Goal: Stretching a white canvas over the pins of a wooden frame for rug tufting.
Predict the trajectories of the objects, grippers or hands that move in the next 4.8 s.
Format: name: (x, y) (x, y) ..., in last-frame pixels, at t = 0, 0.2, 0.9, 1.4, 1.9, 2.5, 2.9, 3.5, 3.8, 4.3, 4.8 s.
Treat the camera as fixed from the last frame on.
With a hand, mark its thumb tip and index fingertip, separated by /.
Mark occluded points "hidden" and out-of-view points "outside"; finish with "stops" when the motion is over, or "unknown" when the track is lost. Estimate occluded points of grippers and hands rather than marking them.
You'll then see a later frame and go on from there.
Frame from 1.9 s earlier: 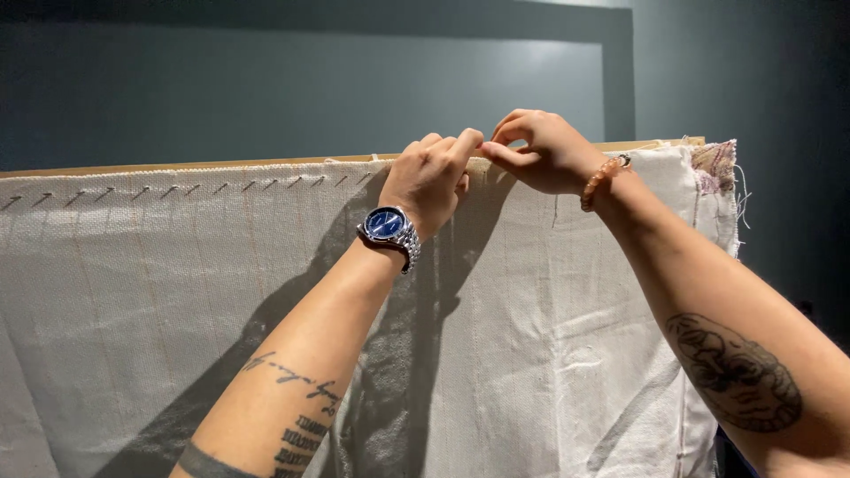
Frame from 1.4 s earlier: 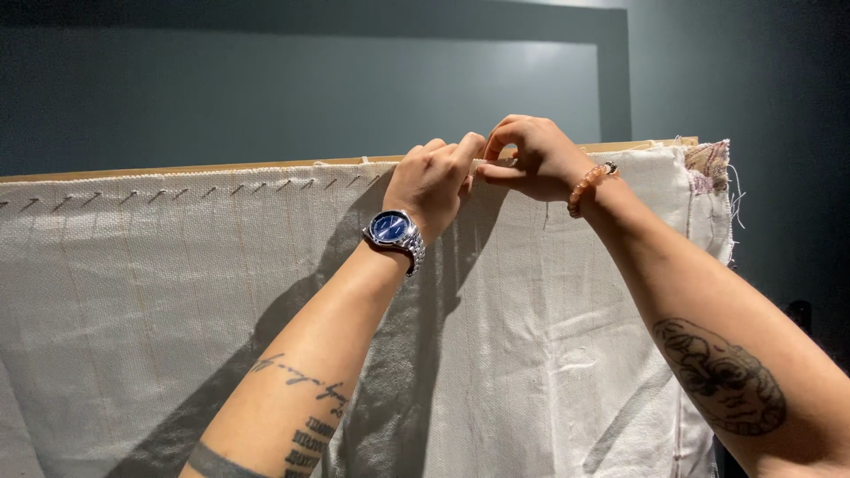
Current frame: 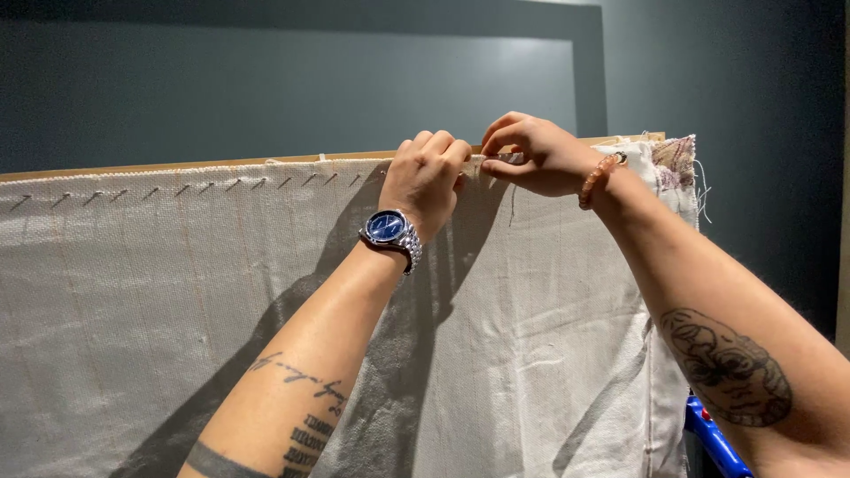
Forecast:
white canvas cloth: (379, 325) (382, 324) (405, 331) (405, 326) (406, 328) (403, 328) (410, 329) (415, 329) (418, 326) stops
left hand: (456, 179)/(459, 163) (460, 178)/(466, 167) (479, 175)/(486, 160) (481, 173)/(486, 161) (479, 170)/(489, 153) (484, 166)/(487, 144) (490, 175)/(500, 153) (492, 172)/(499, 154) (498, 167)/(503, 152) stops
right hand: (487, 169)/(487, 166) (485, 168)/(496, 170) (501, 165)/(506, 169) (503, 161)/(508, 168) (501, 166)/(506, 167) (496, 165)/(507, 165) (513, 160)/(516, 164) (514, 162)/(526, 168) stops

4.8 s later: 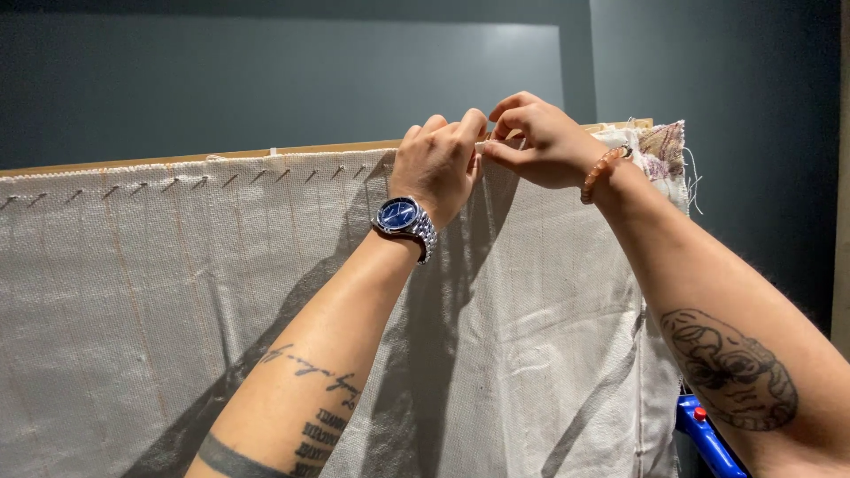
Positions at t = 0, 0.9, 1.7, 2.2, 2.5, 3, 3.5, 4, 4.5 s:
white canvas cloth: (392, 329) (423, 330) (435, 310) (436, 313) (452, 311) (471, 316) (477, 317) (480, 313) (497, 315)
left hand: (473, 158)/(475, 141) (491, 161)/(502, 140) (510, 159)/(520, 140) (518, 163)/(532, 143) (531, 156)/(544, 135) (537, 159)/(552, 133) (539, 159)/(553, 132) (547, 152)/(558, 125) (566, 158)/(584, 130)
right hand: (487, 150)/(498, 153) (517, 146)/(525, 151) (539, 149)/(546, 155) (540, 140)/(545, 148) (560, 152)/(563, 155) (567, 152)/(576, 154) (570, 147)/(579, 151) (567, 152)/(582, 151) (592, 148)/(591, 152)

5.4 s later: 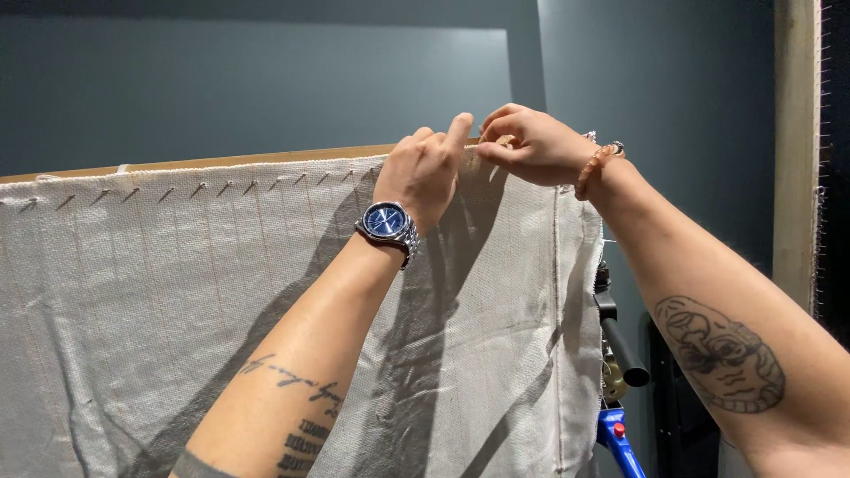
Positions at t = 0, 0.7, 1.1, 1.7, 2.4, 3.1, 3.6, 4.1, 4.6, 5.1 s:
white canvas cloth: (279, 285) (293, 283) (309, 276) (328, 273) (353, 269) (358, 269) (354, 269) (358, 271) (355, 265) (366, 260)
left hand: (445, 162)/(465, 125) (461, 166)/(479, 118) (475, 170)/(495, 126) (495, 160)/(516, 124) (517, 159)/(538, 125) (517, 160)/(535, 119) (515, 158)/(530, 122) (517, 156)/(535, 119) (518, 163)/(548, 96) (534, 154)/(554, 102)
right hand: (480, 153)/(489, 160) (481, 153)/(490, 150) (497, 157)/(500, 158) (522, 153)/(521, 150) (541, 149)/(537, 142) (533, 148)/(529, 146) (530, 143)/(530, 140) (534, 147)/(536, 147) (547, 151)/(545, 148) (559, 143)/(556, 141)

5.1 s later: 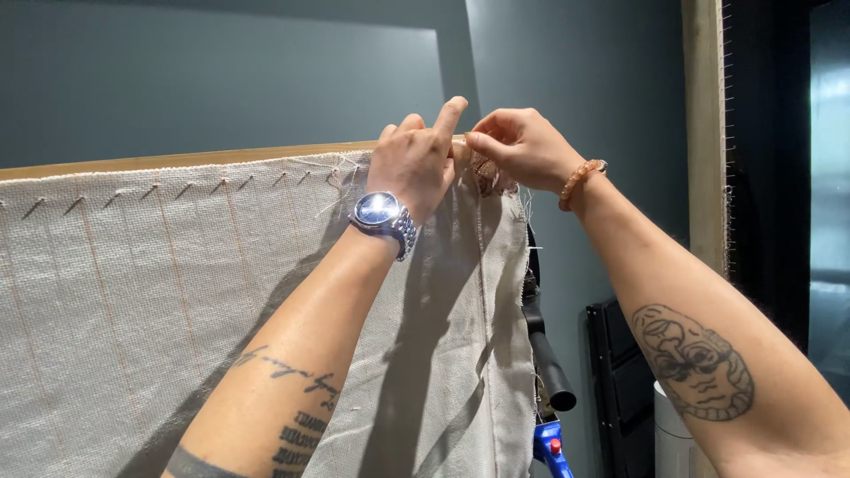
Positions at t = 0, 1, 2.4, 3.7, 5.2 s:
white canvas cloth: (252, 285) (272, 295) (271, 305) (274, 316) (269, 324)
left hand: (446, 159)/(461, 102) (473, 196)/(479, 147) (475, 209)/(476, 183) (473, 238)/(479, 221) (467, 240)/(476, 227)
right hand: (468, 147)/(467, 145) (487, 198)/(491, 199) (480, 182)/(487, 183) (490, 234)/(496, 232) (489, 224)/(492, 224)

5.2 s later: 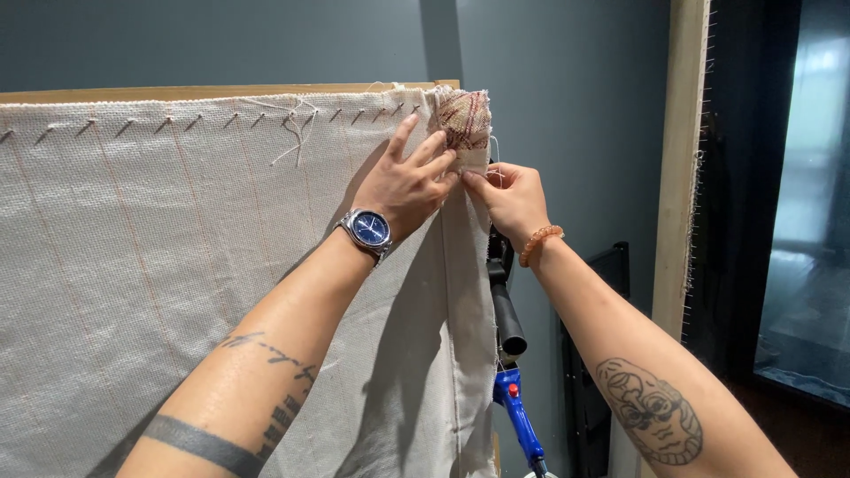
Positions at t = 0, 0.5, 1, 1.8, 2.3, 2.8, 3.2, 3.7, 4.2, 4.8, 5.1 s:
white canvas cloth: (246, 266) (248, 278) (245, 287) (236, 295) (237, 298) (238, 306) (236, 307) (229, 310) stops
blue tufting gun: (506, 349) (506, 349) (506, 349) (506, 349) (506, 349) (497, 340) (483, 362) stops
left hand: (441, 190)/(450, 177) (438, 199)/(449, 190) (439, 227)/(450, 209) (437, 230)/(448, 222) (435, 245)/(453, 230) (442, 263)/(455, 234) (442, 287)/(461, 244) (423, 292)/(440, 250) (412, 303)/(439, 275) (439, 276)/(439, 279) (425, 288)/(432, 272)
right hand: (463, 174)/(465, 175) (459, 195)/(465, 201) (454, 209)/(461, 215) (455, 214)/(463, 210) (459, 321)/(476, 276) (549, 277)/(527, 256) (484, 255)/(477, 245) (471, 249)/(468, 231) (462, 236)/(463, 235) (452, 237)/(454, 237) (442, 235)/(445, 232)

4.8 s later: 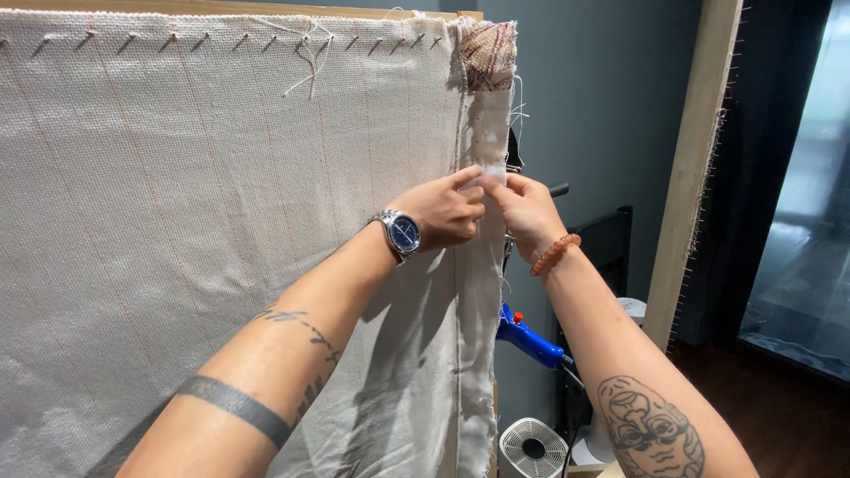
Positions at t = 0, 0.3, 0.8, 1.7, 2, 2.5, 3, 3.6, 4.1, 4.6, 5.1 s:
white canvas cloth: (252, 246) (254, 245) (250, 244) (244, 246) (246, 246) (246, 252) (253, 253) (255, 258) (254, 266) (254, 268) (257, 274)
left hand: (459, 220)/(457, 223) (446, 231)/(453, 215) (442, 230)/(452, 225) (428, 257)/(443, 231) (436, 266)/(444, 236) (434, 283)/(462, 244) (435, 280)/(459, 244) (433, 278)/(458, 248) (432, 276)/(462, 244) (429, 286)/(463, 253) (426, 298)/(461, 264)
right hand: (476, 180)/(476, 181) (467, 176)/(469, 174) (479, 187)/(480, 193) (477, 213)/(492, 222) (475, 216)/(496, 221) (471, 231)/(490, 242) (472, 232)/(484, 248) (476, 230)/(485, 241) (477, 247)/(494, 256) (467, 244)/(488, 250) (473, 261)/(482, 261)

